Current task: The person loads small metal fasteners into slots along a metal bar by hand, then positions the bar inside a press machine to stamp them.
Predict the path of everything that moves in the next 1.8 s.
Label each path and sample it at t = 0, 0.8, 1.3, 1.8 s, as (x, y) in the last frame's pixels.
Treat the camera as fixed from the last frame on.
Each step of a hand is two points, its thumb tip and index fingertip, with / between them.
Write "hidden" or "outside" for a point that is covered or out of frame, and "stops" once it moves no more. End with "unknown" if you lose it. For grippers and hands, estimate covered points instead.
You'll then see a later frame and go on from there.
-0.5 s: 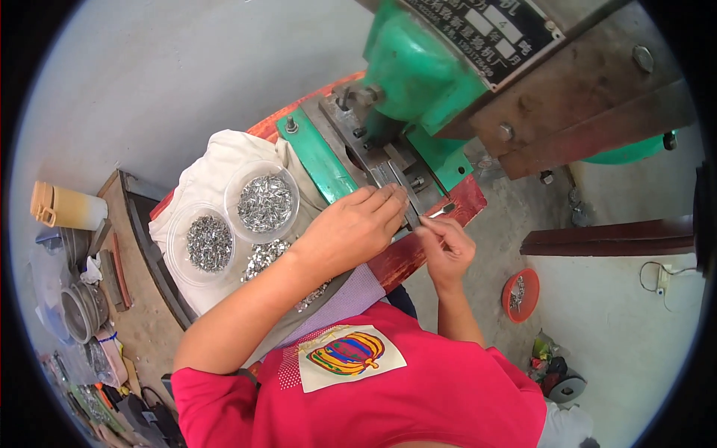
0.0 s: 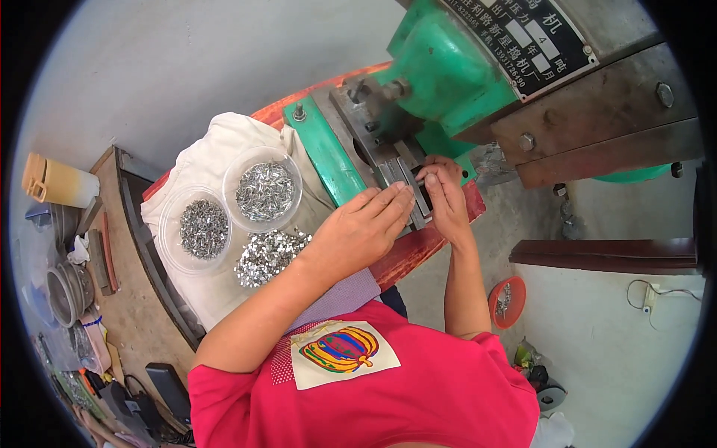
slotted metal bar: (402, 192) (403, 196) (404, 193) (394, 168)
green press handwheel: (634, 174) (634, 174) (637, 179) (661, 192)
left hand: (387, 229)/(403, 201) (390, 235)/(382, 168) (401, 230)/(374, 163) (396, 189)/(365, 133)
right hand: (424, 176)/(418, 179) (491, 179)/(486, 162) (627, 167)/(626, 153) unknown

